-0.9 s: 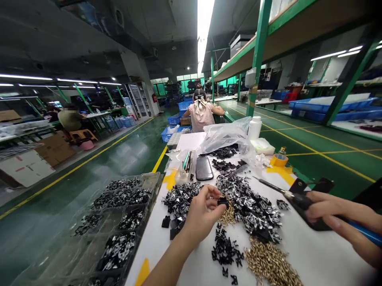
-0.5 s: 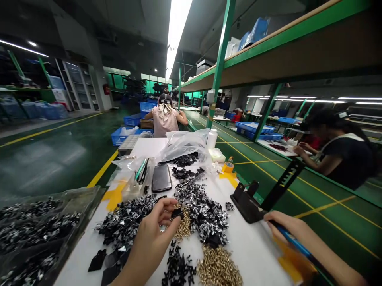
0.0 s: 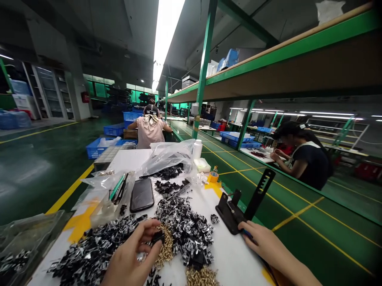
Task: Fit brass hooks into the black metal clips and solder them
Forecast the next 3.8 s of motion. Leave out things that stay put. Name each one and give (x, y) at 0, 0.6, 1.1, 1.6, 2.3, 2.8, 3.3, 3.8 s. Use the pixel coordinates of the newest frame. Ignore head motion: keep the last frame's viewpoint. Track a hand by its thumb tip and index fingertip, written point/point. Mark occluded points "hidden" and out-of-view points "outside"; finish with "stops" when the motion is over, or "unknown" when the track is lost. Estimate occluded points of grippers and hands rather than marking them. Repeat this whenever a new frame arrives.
black metal clip: (157, 237) (159, 238) (174, 253) (178, 244) hidden hidden hidden hidden
left hand: (161, 235)/(158, 224) (161, 243)/(161, 227) (168, 266)/(177, 241) (172, 268)/(178, 234) (163, 253)/(173, 239) (177, 283)/(193, 253) (132, 239)/(143, 226) (123, 277)/(136, 261)
right hand: (247, 233)/(239, 229) (192, 230)/(184, 218) (185, 260)/(174, 255) (191, 248)/(184, 245) (205, 218)/(203, 209) (201, 223)/(199, 215) (199, 228)/(198, 222) unknown

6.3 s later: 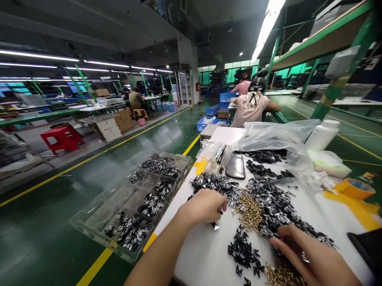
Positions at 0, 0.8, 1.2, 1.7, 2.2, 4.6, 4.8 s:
black metal clip: (220, 211) (271, 215) (274, 215) (273, 215) (270, 214) (260, 208) (267, 216)
left hand: (216, 211)/(224, 213) (275, 220)/(269, 212) (275, 219)/(273, 211) (275, 220)/(273, 209) (271, 214)/(269, 204) (266, 211)/(262, 204) (267, 219)/(268, 212)
right hand: (277, 246)/(276, 240) (284, 234)/(278, 224) (290, 233)/(278, 223) (289, 234)/(279, 222) (285, 234)/(276, 218) outside outside

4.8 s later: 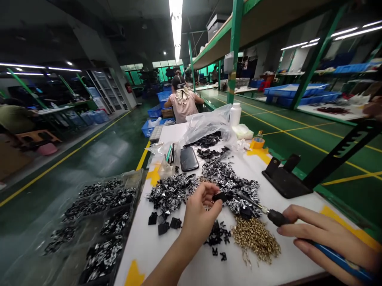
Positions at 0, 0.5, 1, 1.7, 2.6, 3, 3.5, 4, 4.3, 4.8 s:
blue-handled soldering iron: (294, 230) (275, 228) (276, 228) (280, 232) (281, 231) (278, 231) (277, 231) (278, 232) (284, 232) (313, 225)
black metal clip: (219, 197) (218, 200) (220, 203) (222, 204) (221, 197) (221, 197) (221, 197) (222, 198) (224, 197) (226, 193)
left hand: (220, 200)/(219, 193) (219, 204)/(220, 198) (222, 206)/(222, 200) (225, 207)/(222, 199) (226, 204)/(226, 193) (227, 205)/(226, 192) (226, 205)/(225, 192) (229, 206)/(227, 194) (230, 203)/(226, 192) (231, 198)/(227, 186)
right hand: (296, 237)/(280, 232) (284, 238)/(268, 236) (284, 237)/(271, 240) (287, 239)/(271, 242) (286, 238)/(272, 241) (283, 238)/(270, 242) (280, 237)/(269, 244) (284, 239)/(270, 243) (281, 235)/(268, 238) (293, 224)/(278, 223)

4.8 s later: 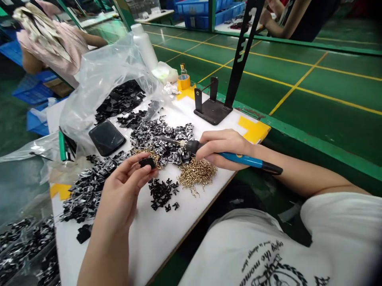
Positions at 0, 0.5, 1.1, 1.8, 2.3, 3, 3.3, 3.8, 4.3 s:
blue-handled soldering iron: (212, 152) (208, 154) (207, 149) (193, 156) (185, 169) (179, 176) (179, 177) (180, 176) (181, 174)
black metal clip: (147, 163) (145, 163) (136, 160) (126, 171) (132, 172) (133, 174) stops
left hand: (153, 165)/(149, 154) (151, 166)/(146, 149) (140, 165)/(134, 160) (131, 169)/(129, 158) (139, 174)/(136, 161) (134, 177)/(132, 164) (134, 176)/(132, 166) (134, 176)/(132, 168) (135, 176)/(130, 171)
right hand: (207, 157)/(198, 163) (203, 156)/(194, 161) (203, 152)/(195, 157) (203, 157)/(191, 167) (199, 167)/(186, 180) (194, 170)/(182, 183) (194, 171)/(181, 185) (193, 171)/(183, 182) (195, 170)/(184, 181)

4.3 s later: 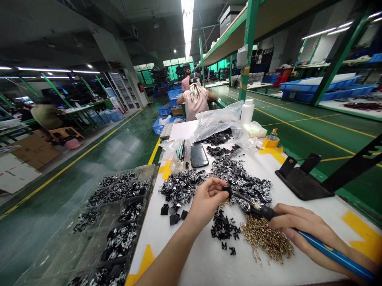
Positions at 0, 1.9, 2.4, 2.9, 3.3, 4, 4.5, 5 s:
blue-handled soldering iron: (282, 221) (327, 191) stops
black metal clip: (227, 191) (224, 187) (219, 184) (217, 180) (219, 184) (220, 185) stops
left hand: (230, 194)/(227, 188) (224, 191)/(227, 182) (223, 187)/(226, 181) (221, 185)/(219, 173) (226, 186)/(224, 178) (225, 188)/(225, 178) (226, 188)/(225, 179) (228, 188)/(227, 183)
right hand: (285, 226)/(272, 228) (313, 188)/(301, 179) (238, 182)/(233, 179) (244, 167)/(237, 163) (243, 168)/(238, 169) (240, 167)/(236, 168) stops

